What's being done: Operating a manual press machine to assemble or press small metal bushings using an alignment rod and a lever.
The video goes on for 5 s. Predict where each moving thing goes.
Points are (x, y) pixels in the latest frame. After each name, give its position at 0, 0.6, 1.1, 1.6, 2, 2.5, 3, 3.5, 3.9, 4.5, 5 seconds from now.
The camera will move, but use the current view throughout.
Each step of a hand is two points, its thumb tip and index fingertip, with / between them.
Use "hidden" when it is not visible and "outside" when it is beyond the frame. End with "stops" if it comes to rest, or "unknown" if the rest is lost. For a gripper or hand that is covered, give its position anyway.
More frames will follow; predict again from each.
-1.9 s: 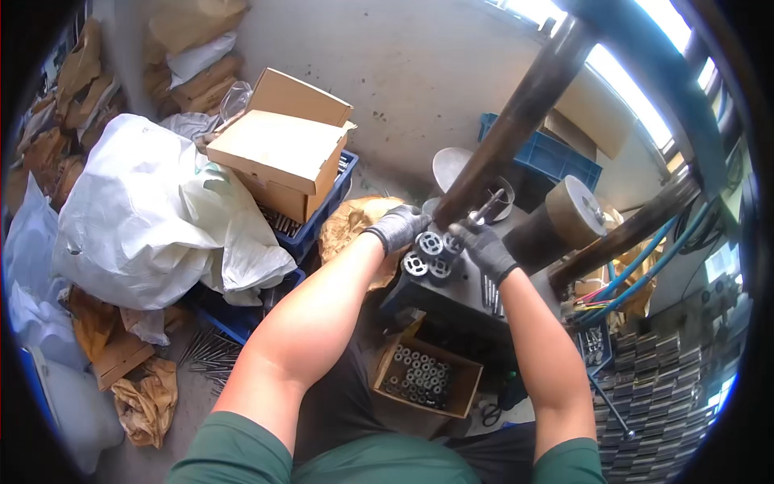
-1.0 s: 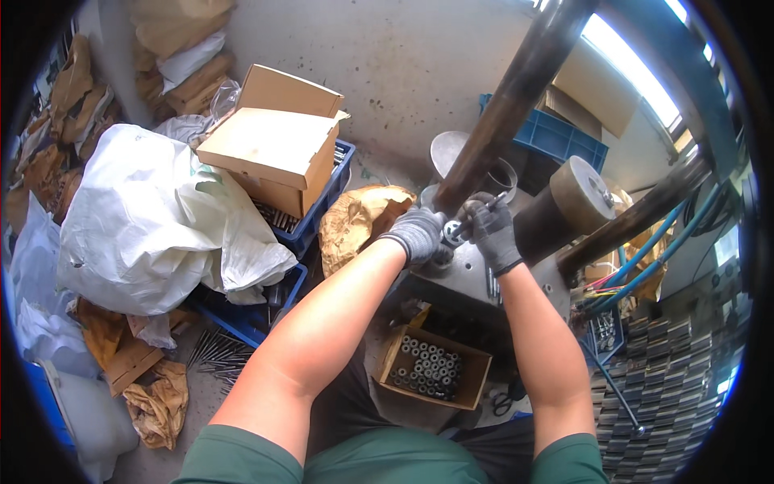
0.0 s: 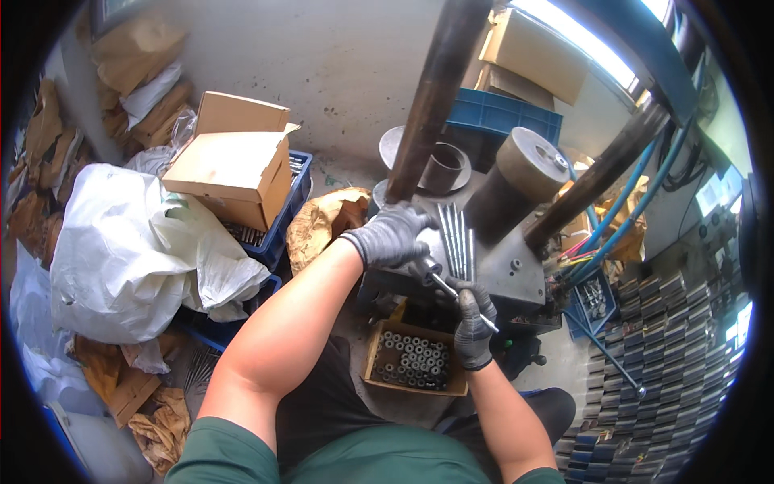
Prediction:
stepped steel shaft: (463, 302) (524, 327) (551, 350) (543, 357) (529, 353) (492, 350) hidden hidden hidden hidden hidden
slotted cylindrical metal rotor: (428, 266) (466, 317) (461, 326) (483, 343) (477, 344) (464, 345) (472, 353) (480, 341) (475, 355) (517, 344) (508, 346)
slotted cylindrical metal rotor: hidden hidden hidden hidden hidden hidden hidden hidden hidden (447, 302) (428, 260)
left hand: (424, 259)/(431, 225) (467, 343)/(475, 311) (458, 354)/(472, 317) (479, 371)/(498, 330) (478, 369)/(492, 334) (463, 360)/(475, 325) (465, 368)/(474, 333) (486, 345)/(479, 328) (491, 357)/(469, 350) (461, 313)/(454, 292) (434, 270)/(428, 240)
right hand: (463, 293)/(454, 285) (534, 314)/(509, 313) (566, 339)/(546, 338) (558, 345)/(536, 344) (549, 337)/(521, 338) (477, 377)/(487, 345) (465, 369)/(469, 330) (466, 358)/(478, 334) (454, 372)/(475, 352) (514, 348)/(503, 340) (496, 358)/(498, 334)

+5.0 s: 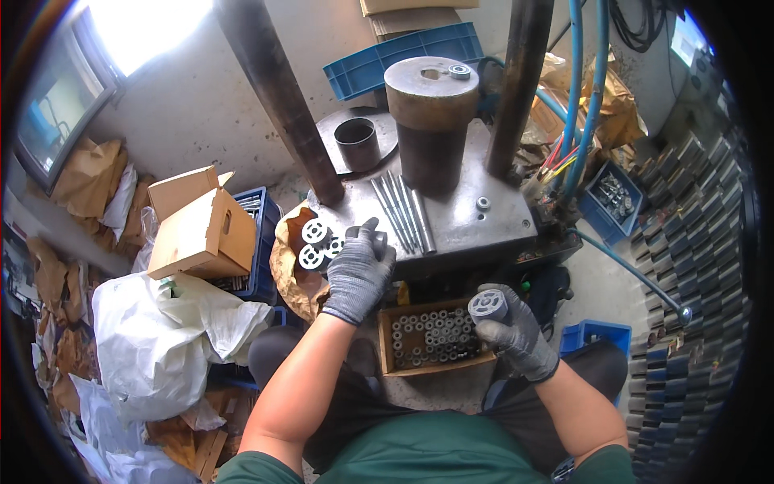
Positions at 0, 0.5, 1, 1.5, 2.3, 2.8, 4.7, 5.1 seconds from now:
stepped steel shaft: hidden (496, 358) (481, 339) (492, 331) (452, 285) (443, 259) (431, 37) (433, 33)
slotted cylindrical metal rotor: (489, 307) (493, 293) (496, 281) (484, 299) (468, 322) (454, 298) hidden hidden
steel sleeve tube: (424, 221) (424, 221) (424, 221) (424, 221) (424, 221) (430, 199) outside outside
press lever with ball knob: (634, 270) (634, 270) (634, 270) (634, 270) (622, 263) (622, 263) (603, 283) (606, 281)
small ring bearing: hidden hidden hidden hidden (450, 277) (442, 252) (429, 28) (432, 27)
left hand: (389, 250)/(372, 222) (468, 324)/(496, 296) (479, 335)/(496, 311) (481, 326)/(490, 303) (463, 288)/(465, 296) (454, 268)/(453, 273) (442, 47)/(434, 47) (443, 45)/(435, 43)
right hand: (478, 326)/(479, 294) (464, 322)/(461, 304) (511, 268)/(492, 273) (492, 280)/(467, 294) (657, 268)/(650, 260) (634, 294)/(645, 254) (614, 357)/(617, 350) (621, 353)/(622, 346)

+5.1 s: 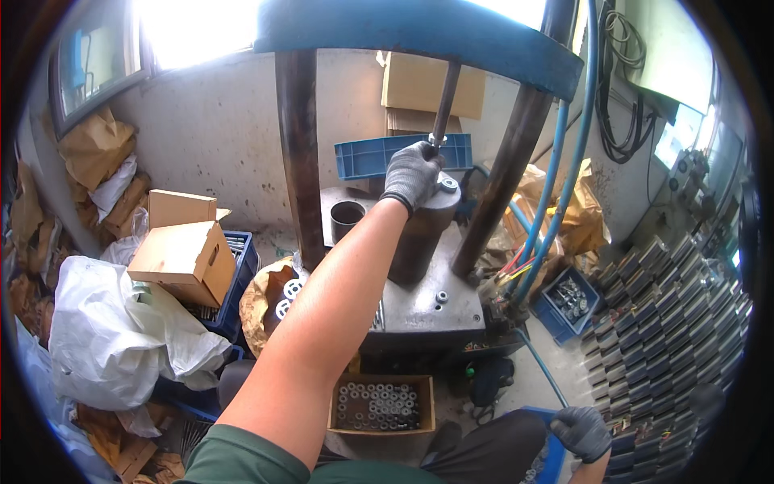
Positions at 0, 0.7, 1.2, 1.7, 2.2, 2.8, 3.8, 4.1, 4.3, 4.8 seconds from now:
stepped steel shaft: (435, 145) (436, 151) (437, 153) hidden hidden hidden hidden (430, 162) (427, 170) (433, 165)
steel sleeve tube: (446, 99) (447, 104) (448, 105) (448, 102) (445, 104) (442, 112) stops
press lever with ball knob: (545, 370) (548, 369) (583, 312) (548, 368) (550, 367) (550, 363) (576, 323) (571, 302) stops
small ring bearing: (437, 139) (436, 145) (436, 146) (436, 147) (436, 148) hidden hidden (433, 155) stops
left hand: (441, 158)/(434, 153) (447, 159)/(434, 151) (438, 147)/(424, 143) (441, 143)/(441, 144) (436, 142)/(440, 146) (430, 148)/(437, 146) (429, 148)/(437, 146) (407, 143)/(413, 135) (424, 147)/(427, 135) (454, 317)/(455, 293)
right hand: (554, 428)/(555, 423) (561, 422)/(561, 415) (637, 253)/(637, 243) (561, 424)/(561, 412) (565, 416)/(563, 406) (567, 414)/(565, 402) (631, 272)/(632, 264) (607, 233)/(608, 232) (609, 237)/(609, 232) (611, 254)/(614, 231)

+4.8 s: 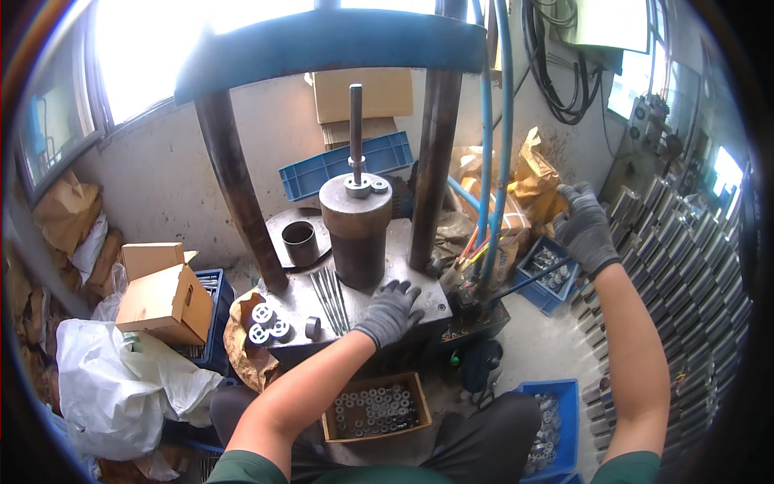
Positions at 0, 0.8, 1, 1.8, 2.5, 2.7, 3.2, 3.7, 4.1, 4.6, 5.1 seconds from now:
stepped steel shaft: (357, 171) (357, 171) (357, 171) hidden hidden hidden (354, 164) (374, 172) stops
slotted cylindrical metal rotor: (358, 188) (358, 188) (358, 188) hidden hidden hidden (362, 170) (377, 166) stops
steel sleeve tube: (356, 121) (356, 121) (356, 121) (353, 122) (357, 121) (353, 122) (301, 133) (351, 101) (365, 98) (375, 98) (372, 97)
press lever with ball knob: (541, 273) (549, 332) (549, 332) (549, 332) (549, 332) (549, 332) (549, 332) (549, 332) (536, 326) stops
left hand: (420, 311)/(417, 288) (432, 333)/(434, 311) (416, 331)/(416, 306) (368, 154)/(356, 160) (369, 156)/(360, 159) (368, 155)/(359, 158) (345, 143)/(346, 150) (381, 134)/(372, 140) (383, 131)/(377, 136) stops
right hand: (564, 215)/(563, 192) (436, 361)/(432, 337) (411, 354)/(412, 333) (414, 320)/(417, 307) (378, 187)/(379, 179) (376, 186)/(377, 176) (373, 190)/(379, 172) (403, 246)/(399, 231) (559, 349)/(562, 338) (552, 360)/(550, 347) (555, 359)/(550, 346)

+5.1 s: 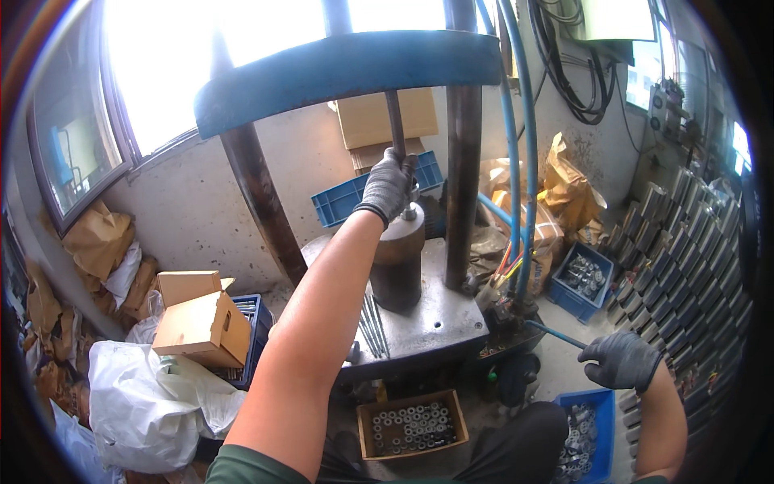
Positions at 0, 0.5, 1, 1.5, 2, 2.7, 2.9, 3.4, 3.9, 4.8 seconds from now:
press lever with ball knob: (568, 339) (567, 354) (565, 350) (572, 296) (560, 357) (561, 350) (562, 350) (563, 352) (562, 349) (574, 290)
right hand: (589, 371)/(585, 359) (583, 409)/(579, 402) (585, 395)/(581, 384) (610, 221)/(607, 204) (578, 416)/(575, 408) (583, 398)/(579, 390) (584, 403)/(580, 394) (583, 407)/(579, 399) (585, 395)/(583, 385) (607, 209)/(605, 200)

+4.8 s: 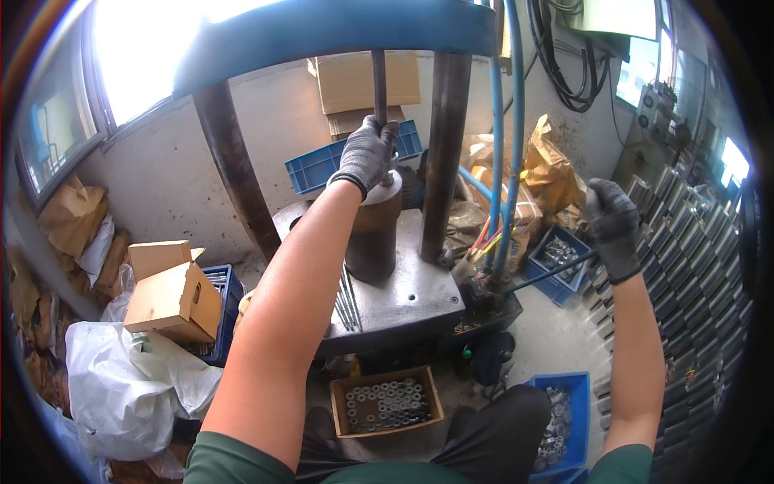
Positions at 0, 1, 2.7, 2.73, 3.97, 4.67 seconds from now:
stepped steel shaft: (387, 173) (400, 348) (596, 419) (590, 425) hidden hidden
slotted cylindrical metal rotor: hidden (405, 364) (575, 441) (570, 443) hidden hidden
steel sleeve tube: (380, 88) (382, 306) hidden hidden (372, 300) (372, 300)
press lever with ball knob: (555, 270) (553, 314) (558, 323) stops
small metal bushing: (387, 180) (409, 378) hidden hidden hidden hidden
small ring bearing: hidden (397, 339) (591, 425) (587, 427) hidden hidden
left hand: (395, 125)/(386, 129) (398, 324)/(405, 336) (395, 403)/(409, 394) (393, 405)/(407, 395) (398, 399)/(401, 381) (338, 295)/(331, 285)
right hand: (594, 191)/(592, 182) (590, 295)/(590, 284) (601, 417)/(581, 417) (594, 425)/(577, 426) (561, 398)/(564, 386) (424, 409)/(421, 403)

